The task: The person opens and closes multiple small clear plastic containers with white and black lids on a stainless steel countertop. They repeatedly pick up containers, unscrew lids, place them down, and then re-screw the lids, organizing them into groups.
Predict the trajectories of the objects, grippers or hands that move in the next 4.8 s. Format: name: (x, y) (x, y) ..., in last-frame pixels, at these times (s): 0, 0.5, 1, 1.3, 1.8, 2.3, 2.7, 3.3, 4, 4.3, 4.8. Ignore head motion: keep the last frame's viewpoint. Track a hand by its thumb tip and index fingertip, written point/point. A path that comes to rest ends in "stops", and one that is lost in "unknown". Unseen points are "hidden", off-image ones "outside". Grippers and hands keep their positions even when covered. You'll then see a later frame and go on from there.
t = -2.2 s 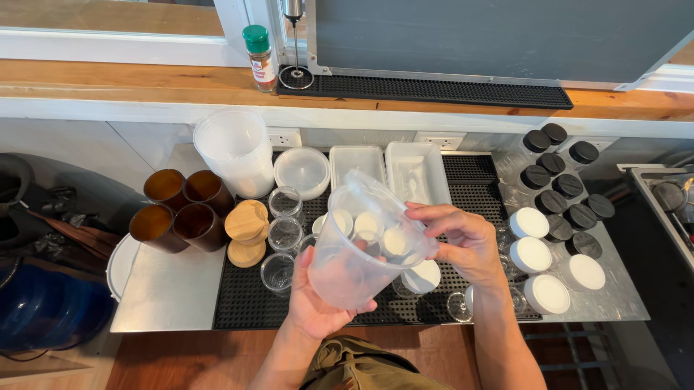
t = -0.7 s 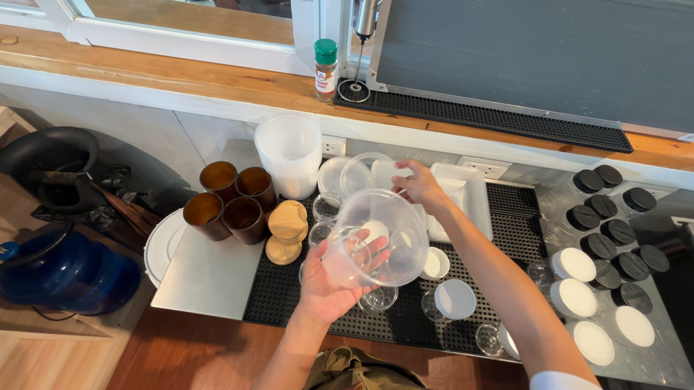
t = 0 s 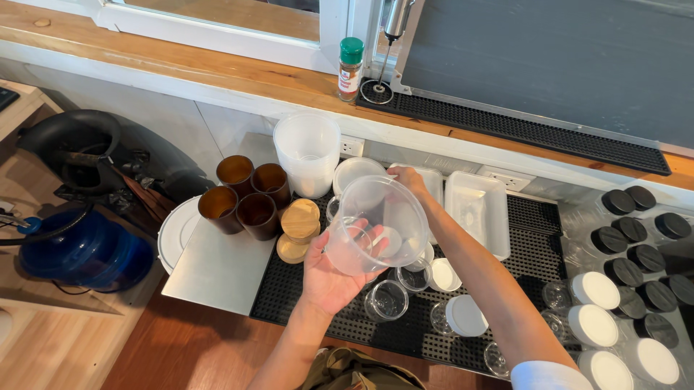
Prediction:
translucent round plastic tub: (374, 227) (348, 173) (328, 125) (307, 113) (303, 120) (308, 139) (301, 139) (319, 144) stops
small clear plastic jar: (446, 317) (446, 317) (446, 317) (446, 317) (446, 317) (446, 317) (446, 317) (446, 317) (462, 318) (464, 309) (445, 283)
white screw lid: (467, 315) (467, 315) (467, 315) (467, 315) (467, 315) (467, 315) (467, 315) (467, 315) (487, 297) (489, 288) (485, 280)
left hand: (323, 234)/(361, 221) (296, 187)/(329, 175) (293, 146)/(288, 132) (287, 149)/(271, 122) (286, 154)/(270, 131) (298, 158)/(273, 136) (292, 160)/(267, 137) (435, 263)/(430, 206) (482, 343)/(463, 274) (497, 338)/(486, 288) (464, 306)/(457, 251)
right hand: (393, 174)/(389, 171) (378, 217)/(359, 158) (344, 167)/(352, 113) (325, 155)/(338, 109) (317, 159)/(335, 116) (324, 167)/(344, 124) (358, 179)/(376, 134) (466, 298)/(464, 253) (480, 317)/(486, 276) (473, 307)/(482, 267) (490, 321)/(512, 235)

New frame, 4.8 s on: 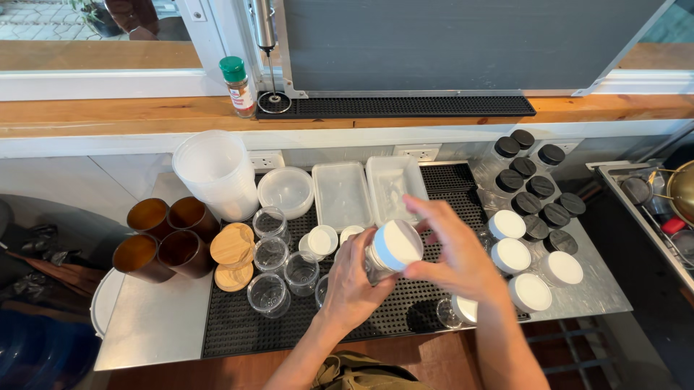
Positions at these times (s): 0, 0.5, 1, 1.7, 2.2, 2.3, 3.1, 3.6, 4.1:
small clear plastic jar: (381, 260) (372, 255) (370, 252) (356, 226) (355, 225) (356, 227) (351, 220) (333, 217) (356, 224)
white screw lid: (398, 244) (391, 238) (389, 236) (376, 212) (375, 215) (377, 218) (401, 216) (373, 240) (379, 237)
left hand: (393, 274)/(371, 227) (388, 270)/(361, 222) (379, 268)/(362, 221) (357, 242)/(345, 203) (348, 245)/(343, 206) (348, 244)/(342, 206) (356, 244)/(332, 206) (346, 235)/(325, 203) (366, 243)/(345, 207)
right hand: (402, 277)/(405, 198) (398, 273)/(399, 200) (398, 259)/(387, 213) (379, 241)/(375, 190) (376, 238)/(370, 196) (383, 244)/(372, 206) (413, 223)/(412, 202) (369, 264)/(384, 255) (385, 254)/(394, 230)

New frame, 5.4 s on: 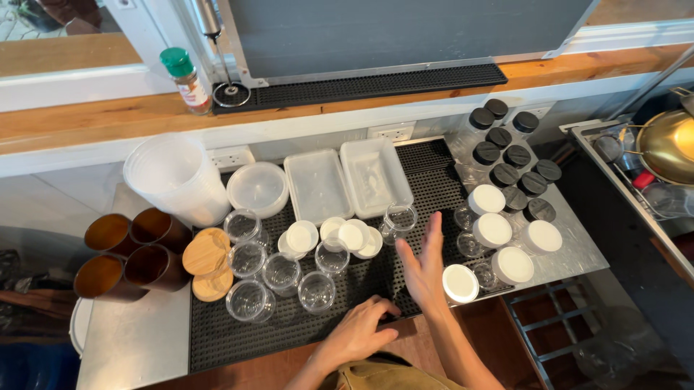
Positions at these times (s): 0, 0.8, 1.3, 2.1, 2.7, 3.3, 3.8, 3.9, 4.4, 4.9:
small clear plastic jar: (449, 288) (437, 251) (393, 229) (388, 243) (371, 239) (358, 245) (354, 243) (354, 244) (351, 246) (347, 246)
white screw lid: (460, 283) (451, 237) (408, 217) (407, 227) (390, 224) (382, 232) (377, 228) (378, 233) stops
left hand: (398, 335)/(398, 312) (440, 274)/(418, 222) (393, 248)/(377, 205) (397, 264)/(374, 210) (380, 261)/(358, 210) (363, 259)/(346, 214) (354, 257)/(344, 218) (353, 258)/(343, 219) (353, 258)/(342, 221) (351, 261)/(337, 221)
right hand: (398, 239)/(436, 210) (429, 250)/(442, 210) (395, 233)/(395, 196) (414, 259)/(411, 187) (391, 235)/(395, 190) (386, 242)/(379, 202) (379, 237)/(375, 204) (379, 248)/(368, 208) (371, 235)/(370, 202) (377, 246)/(378, 194)

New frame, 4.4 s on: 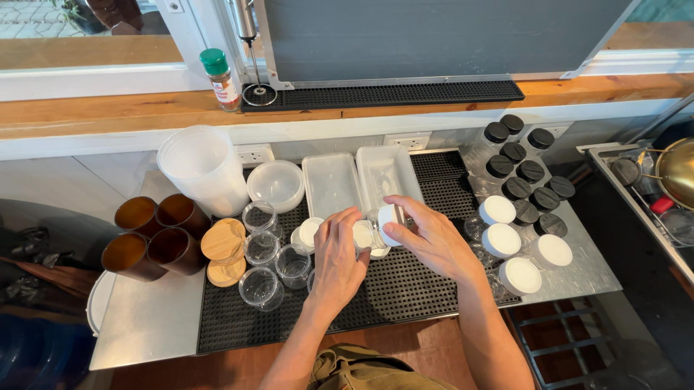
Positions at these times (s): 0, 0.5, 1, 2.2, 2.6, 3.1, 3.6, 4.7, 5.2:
right hand: (385, 228)/(386, 198) (390, 238)/(394, 190) (391, 252)/(384, 201) (391, 235)/(394, 187) (387, 246)/(382, 196) (389, 234)/(387, 197) (395, 226)/(390, 187) (387, 249)/(382, 203) (389, 229)/(387, 194)

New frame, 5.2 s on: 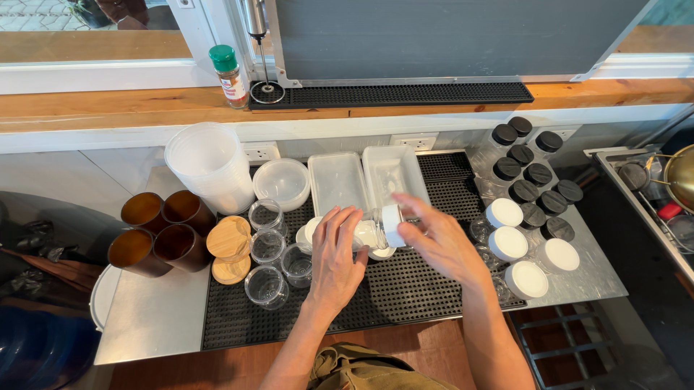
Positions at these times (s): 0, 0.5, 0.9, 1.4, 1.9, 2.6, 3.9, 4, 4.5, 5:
small clear plastic jar: (370, 231) (364, 231) (367, 230) (373, 224) (394, 227) (383, 224) (420, 255) stops
white screw lid: (394, 225) (388, 225) (391, 225) (418, 219) (452, 229) (384, 278) (395, 277) stops
left hand: (361, 251)/(359, 211) (359, 252)/(353, 211) (361, 251)/(355, 211) (380, 253)/(357, 206) (403, 254)/(383, 211) (391, 248)/(372, 209) (408, 279)/(402, 239) (406, 279)/(401, 240) (411, 282)/(407, 242) (402, 266)/(403, 237)
right hand: (394, 229)/(393, 194) (391, 256)/(400, 182) (391, 244)/(388, 201) (419, 248)/(419, 192) (447, 255)/(451, 201) (382, 302)/(392, 291) (408, 272)/(426, 239) (406, 272)/(424, 240) (485, 221)/(511, 197) (489, 228)/(500, 194)

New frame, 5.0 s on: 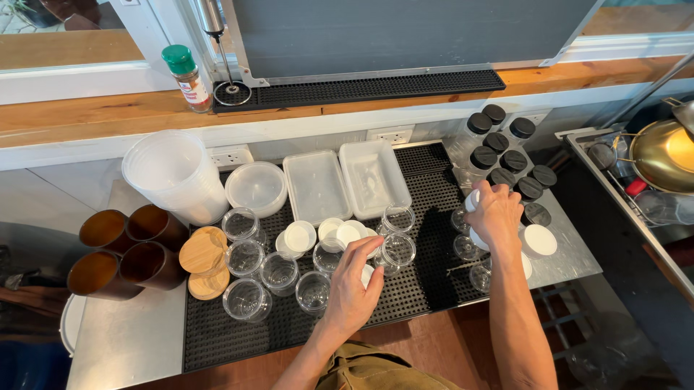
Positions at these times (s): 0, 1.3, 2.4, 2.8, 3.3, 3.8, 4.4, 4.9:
clear plastic jar with white lid: (471, 208) (416, 195) (399, 235) (407, 232) (415, 235) (408, 236) (395, 237) (390, 234)
left hand: (381, 268)/(380, 238) (385, 255)/(371, 214) (390, 268)/(375, 214) (389, 260)/(382, 208) (392, 262)/(386, 212) (389, 261)/(383, 216) (378, 261)/(372, 218) (371, 258)/(364, 215)
right hand: (467, 218)/(475, 183) (416, 211)/(428, 166) (405, 248)/(397, 213) (428, 230)/(419, 201) (428, 259)/(415, 229) (417, 243)/(407, 207) (402, 231)/(400, 205) (405, 230)/(398, 195)

